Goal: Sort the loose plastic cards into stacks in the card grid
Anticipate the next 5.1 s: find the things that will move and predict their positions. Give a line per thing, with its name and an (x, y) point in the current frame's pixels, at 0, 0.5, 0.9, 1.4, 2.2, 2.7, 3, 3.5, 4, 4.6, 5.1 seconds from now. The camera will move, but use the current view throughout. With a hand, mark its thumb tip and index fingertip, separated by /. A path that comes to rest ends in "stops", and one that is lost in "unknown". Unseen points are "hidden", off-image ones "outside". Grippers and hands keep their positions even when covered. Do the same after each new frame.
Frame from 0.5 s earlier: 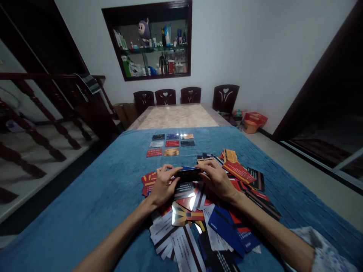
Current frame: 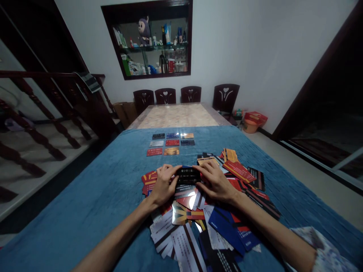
black card with white text: (189, 176) (188, 175) (188, 176) (185, 174) (172, 160) (163, 149) (159, 143) (158, 137) stops
left hand: (176, 176)/(183, 168) (179, 184)/(182, 168) (179, 184)/(182, 169) (178, 183)/(181, 169) (164, 166)/(169, 156) (157, 155)/(161, 147) (154, 150)/(158, 143) (153, 144)/(156, 137) (153, 140)/(155, 135) (154, 141)/(156, 137) (154, 141)/(156, 139)
right hand: (198, 181)/(191, 166) (198, 183)/(192, 166) (198, 183)/(191, 167) (195, 180)/(190, 167) (180, 167)/(176, 155) (170, 156)/(169, 147) (166, 150)/(166, 143) (165, 143)/(163, 137) (164, 139)/(163, 135) (164, 140)/(163, 136) (164, 140)/(164, 138)

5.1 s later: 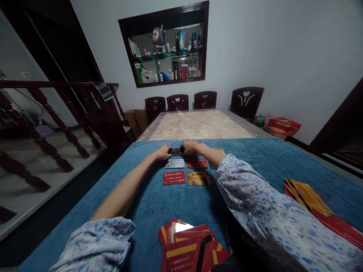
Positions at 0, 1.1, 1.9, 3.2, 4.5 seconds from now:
black card with white text: outside outside outside (233, 271) (229, 236)
left hand: (170, 156)/(172, 153) (167, 156)/(170, 151) (190, 189)/(191, 191) outside/(235, 268) (219, 250)/(223, 241)
right hand: (183, 155)/(182, 151) (189, 151)/(189, 151) (231, 193)/(226, 194) outside/(245, 262) (255, 257)/(237, 234)

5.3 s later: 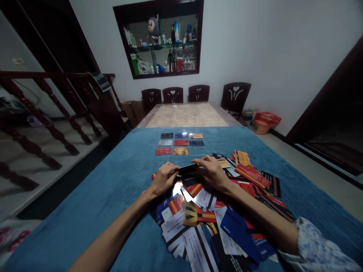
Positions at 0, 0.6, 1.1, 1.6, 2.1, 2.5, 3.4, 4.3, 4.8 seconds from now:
black card with white text: (188, 170) (186, 169) (187, 167) (186, 169) (185, 171) (183, 166) (172, 143) (166, 134) (166, 134)
left hand: (177, 172)/(181, 171) (174, 170)/(181, 164) (178, 175)/(182, 160) (177, 177)/(182, 162) (177, 178)/(182, 164) (175, 173)/(181, 161) (168, 149)/(171, 142) (162, 139)/(165, 134) (162, 139)/(164, 135)
right hand: (197, 166)/(191, 162) (195, 170)/(187, 160) (195, 172)/(189, 157) (194, 175)/(189, 162) (193, 177)/(189, 164) (191, 173)/(188, 161) (179, 149)/(177, 142) (172, 138)/(171, 133) (172, 138)/(171, 135)

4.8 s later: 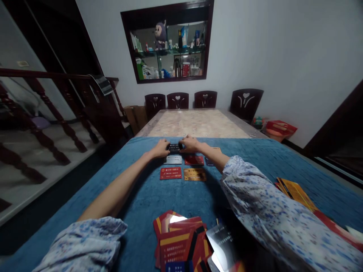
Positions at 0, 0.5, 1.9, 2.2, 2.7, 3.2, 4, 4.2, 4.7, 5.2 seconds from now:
gold card with black stripe: (270, 206) (270, 206) (270, 206) (270, 206) (270, 206) (270, 206) (260, 206) (261, 207) (261, 197) (255, 193)
left hand: (168, 152)/(171, 147) (168, 152)/(171, 149) (163, 153)/(169, 142) (168, 150)/(172, 144) (186, 156)/(187, 159) (223, 176)/(227, 178) (257, 211)/(248, 203) (252, 207)/(246, 206) (242, 190)/(237, 202) (232, 187)/(236, 192)
right hand: (181, 152)/(179, 147) (180, 152)/(180, 148) (184, 147)/(184, 143) (192, 146)/(192, 148) (210, 158)/(210, 160) (244, 174)/(244, 177) (259, 209)/(249, 196) (263, 212)/(250, 197) (262, 194)/(250, 194) (261, 193)/(254, 193)

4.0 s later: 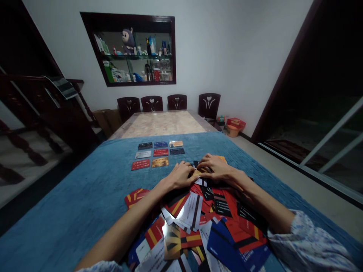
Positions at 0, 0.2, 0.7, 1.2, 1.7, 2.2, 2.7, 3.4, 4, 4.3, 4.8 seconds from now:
gold card with black stripe: (197, 174) (197, 174) (196, 167) (195, 167) (194, 162) (187, 164) (182, 166) (182, 166) (184, 165) (183, 164) (181, 153)
left hand: (198, 178)/(195, 176) (195, 176)/(193, 178) (188, 167)/(186, 176) (184, 166)/(188, 170) (180, 167)/(188, 168) (181, 162)/(186, 162) (170, 167)/(176, 167) (174, 167)/(178, 162) (175, 171)/(180, 165) (173, 170)/(178, 164) (174, 159)/(175, 156)
right hand: (199, 177)/(196, 171) (200, 178)/(196, 172) (202, 168)/(196, 169) (203, 168)/(200, 169) (201, 161)/(197, 161) (188, 162)/(186, 163) (190, 165)/(185, 165) (189, 168)/(184, 161) (189, 170)/(185, 158) (187, 169)/(184, 158) (188, 158)/(187, 153)

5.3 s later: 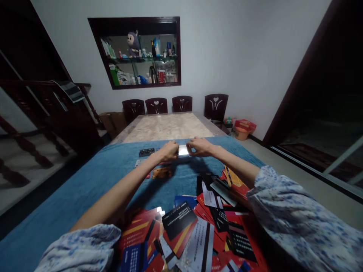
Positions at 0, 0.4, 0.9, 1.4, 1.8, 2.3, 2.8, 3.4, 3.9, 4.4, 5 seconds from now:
pale gray card: (223, 193) (223, 193) (223, 193) (223, 193) (223, 193) (223, 193) (223, 193) (223, 193) (223, 193) (219, 193) (218, 197)
left hand: (175, 155)/(177, 152) (175, 153)/(177, 151) (173, 154)/(176, 153) (174, 155)/(176, 154) (174, 156)/(176, 154) (173, 155)/(177, 152) (175, 156)/(181, 151) (189, 171)/(197, 166) (212, 191)/(217, 190) (211, 194)/(216, 192) (207, 199)/(214, 193)
right hand: (191, 154)/(190, 152) (189, 151)/(187, 148) (187, 153)/(185, 151) (187, 153)/(186, 152) (187, 153)/(186, 151) (186, 151)/(185, 149) (199, 152)/(194, 150) (218, 167)/(217, 170) (225, 183)/(225, 184) (221, 195)/(218, 189) (223, 204)/(216, 198)

